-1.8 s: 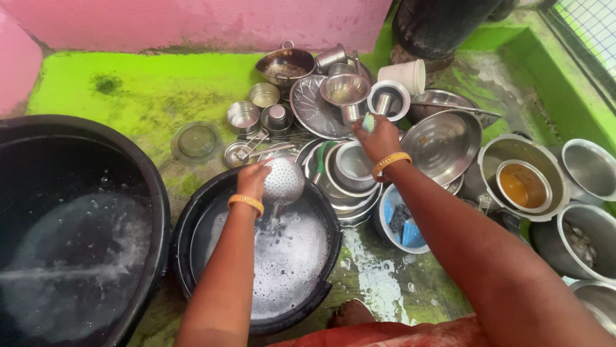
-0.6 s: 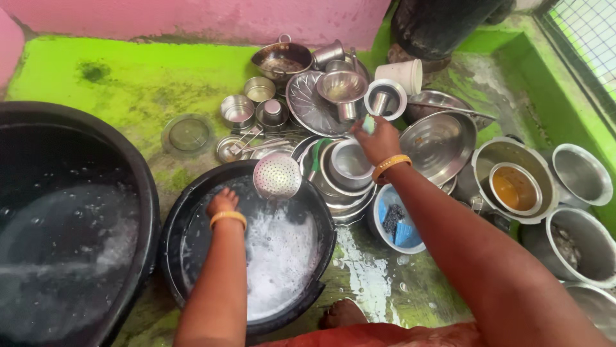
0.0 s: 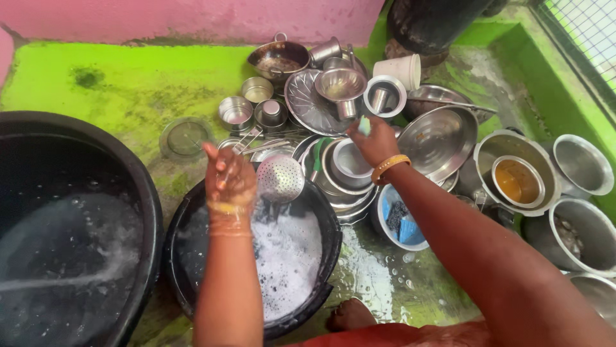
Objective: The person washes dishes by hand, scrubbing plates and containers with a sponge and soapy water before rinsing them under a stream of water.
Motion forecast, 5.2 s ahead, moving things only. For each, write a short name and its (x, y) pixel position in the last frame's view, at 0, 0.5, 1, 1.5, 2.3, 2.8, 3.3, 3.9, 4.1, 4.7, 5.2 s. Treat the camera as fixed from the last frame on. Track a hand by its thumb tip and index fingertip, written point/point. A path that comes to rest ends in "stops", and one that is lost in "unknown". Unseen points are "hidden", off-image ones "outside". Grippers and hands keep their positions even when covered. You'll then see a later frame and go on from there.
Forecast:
perforated steel skimmer ladle: (280, 179) (280, 177) (284, 171) (283, 175) (279, 175) (261, 174) (262, 176) (262, 173) (253, 144) (26, 203) (7, 295)
light green sponge: (364, 125) (367, 123) (367, 122) (365, 121) (364, 123) (363, 123) (363, 125) (361, 125) (359, 125) (399, 142) (393, 143)
left hand: (205, 140)/(218, 167) (219, 189)/(227, 189) (300, 178)/(291, 182) (290, 200)/(247, 162) (281, 198)/(235, 170) (261, 205)/(238, 178) (218, 175)/(223, 172) (257, 186)/(254, 197) (252, 160)/(244, 173) outside (84, 151)/(70, 152)
right hand: (349, 130)/(354, 127) (352, 127)/(355, 127) (351, 125)/(359, 123) (350, 126)/(357, 123) (349, 127)/(354, 125) (347, 128)/(359, 120) (348, 128)/(358, 122) (346, 129)/(350, 127) (345, 130)/(350, 127) (386, 145)/(394, 143) (379, 148)/(388, 137)

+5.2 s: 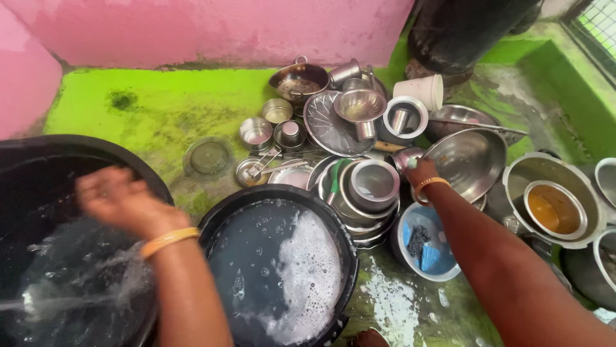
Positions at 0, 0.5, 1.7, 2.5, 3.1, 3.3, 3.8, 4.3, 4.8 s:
large round rimmed steel plate: (464, 166) (421, 161) (329, 165) (304, 157) (323, 171) (313, 175) (320, 175) (314, 169) (273, 185)
light green sponge: (412, 163) (443, 125) hidden hidden (301, 222) (337, 159) (327, 155) (285, 194) (297, 214)
left hand: (113, 173)/(100, 174) (253, 226)/(256, 223) (279, 178)/(282, 176) (256, 162)/(268, 162) (266, 163)/(278, 157) (260, 169)/(265, 156) (263, 169)/(268, 154) (255, 165)/(262, 150) (238, 182)/(231, 171)
right hand: (397, 167)/(407, 157) (423, 128)/(444, 119) (300, 227)/(281, 197) (318, 210)/(292, 188) (308, 253)/(287, 203) (323, 177)/(325, 148) (343, 183)/(326, 161) (302, 218)/(271, 201) (323, 198)/(323, 176)

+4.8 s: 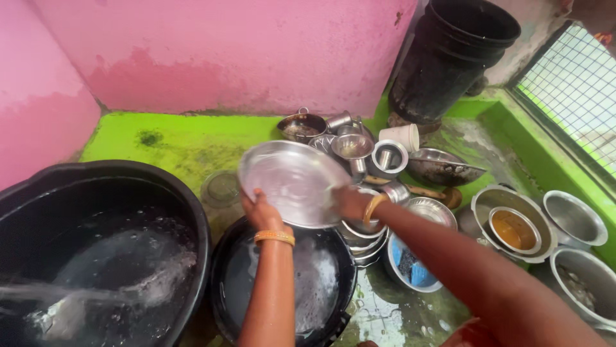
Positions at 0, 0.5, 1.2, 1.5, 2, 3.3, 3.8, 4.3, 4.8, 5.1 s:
large round rimmed steel plate: (295, 184) (298, 185) (300, 191) (304, 192) (318, 191) (315, 182) (337, 180) (347, 187) (348, 206) (313, 173)
light green sponge: (310, 213) (318, 230) (315, 236) (318, 241) (311, 238) (314, 230) (317, 233) (315, 225) (324, 195) (326, 222)
left hand: (264, 189)/(256, 183) (259, 180)/(260, 183) (260, 182)/(268, 184) (254, 180)/(264, 185) (273, 182)/(277, 187) (280, 179)/(275, 179) (301, 189)/(307, 189) (307, 190)/(309, 184) (312, 186)/(311, 170) (287, 173)/(277, 154)
right hand: (328, 207)/(327, 191) (328, 231)/(303, 228) (325, 242)/(299, 233) (321, 243)/(300, 238) (333, 257)/(299, 234) (325, 251)/(300, 220) (317, 235)/(301, 199) (313, 234)/(304, 190) (312, 214)/(314, 172) (320, 240)/(322, 208)

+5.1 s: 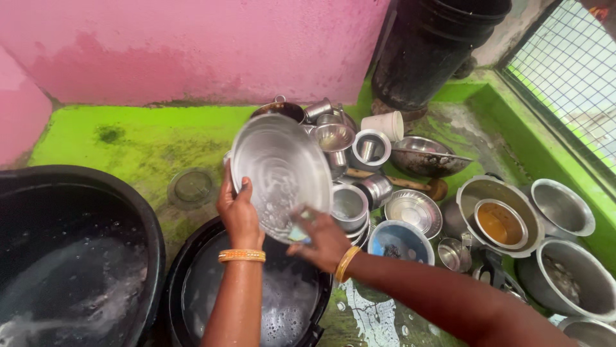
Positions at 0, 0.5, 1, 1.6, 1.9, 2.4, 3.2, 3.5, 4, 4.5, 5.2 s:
large round rimmed steel plate: (281, 178) (317, 183) (320, 166) (345, 201) (315, 191) (333, 194) (320, 133) (344, 151) (341, 151) (333, 177) (344, 190)
light green sponge: (299, 231) (350, 152) (347, 117) (386, 121) (272, 193) (377, 118) (376, 125) (376, 128) (329, 136) (296, 169) (379, 142)
left hand: (251, 180)/(240, 158) (299, 197)/(274, 158) (312, 200)/(297, 177) (326, 230)/(311, 197) (309, 208)/(302, 180) (322, 222)/(311, 191) (328, 204)/(325, 180) (330, 189)/(325, 200) (299, 185)/(318, 175) (287, 197)/(302, 170) (306, 186)/(322, 199)
right hand: (293, 252)/(295, 215) (331, 176)/(328, 161) (349, 105)/(334, 94) (396, 111)/(382, 107) (271, 192)/(273, 161) (380, 121)/(373, 100) (328, 179)/(285, 186) (375, 135)/(333, 141) (357, 149)/(362, 105) (286, 181)/(305, 144) (392, 129)/(388, 109)

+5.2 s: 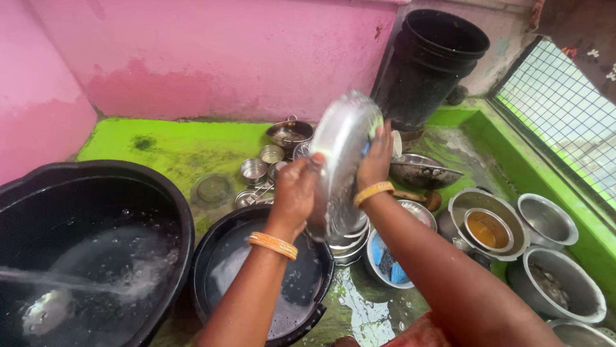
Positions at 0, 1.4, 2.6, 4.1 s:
large round rimmed steel plate: (345, 164) (322, 157) (345, 180) (300, 146)
light green sponge: (372, 138) (305, 154) (352, 116) (282, 177)
left hand: (319, 158)/(329, 173) (289, 155)/(295, 154) (318, 157)/(324, 177) (258, 137)/(272, 145)
right hand: (381, 126)/(380, 115) (295, 160)/(310, 129) (359, 115)/(367, 101) (283, 179)/(296, 138)

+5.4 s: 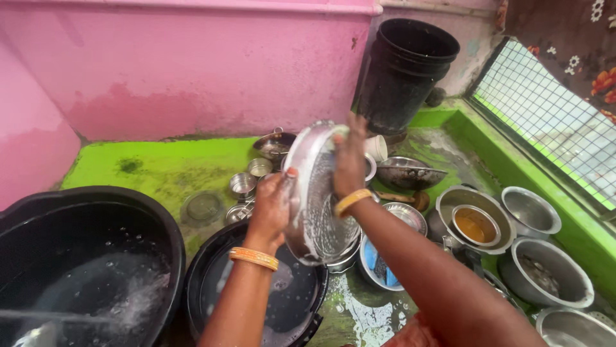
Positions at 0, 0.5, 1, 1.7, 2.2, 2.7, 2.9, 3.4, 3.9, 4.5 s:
large round rimmed steel plate: (321, 193) (310, 190) (296, 180) (291, 161) (294, 158) (296, 155) (272, 154) (273, 156) (294, 163) (298, 167)
light green sponge: (337, 138) (293, 152) (271, 174) (332, 155) (329, 146) (336, 153) (257, 207) (269, 199) (257, 200) (264, 173)
left hand: (289, 165)/(296, 181) (277, 174)/(286, 171) (258, 170)/(267, 168) (251, 159)/(262, 160) (256, 163)/(266, 161) (257, 161)/(266, 156) (229, 154)/(243, 152) (227, 160)/(241, 157) (246, 159)/(264, 156) (243, 163)/(258, 159)
right hand: (342, 137)/(354, 116) (303, 152)/(309, 124) (273, 178)/(288, 138) (329, 151)/(349, 134) (326, 145)/(338, 120) (335, 144)/(348, 122) (258, 212)/(267, 164) (271, 206)/(292, 162) (264, 211)/(270, 163) (264, 221)/(268, 158)

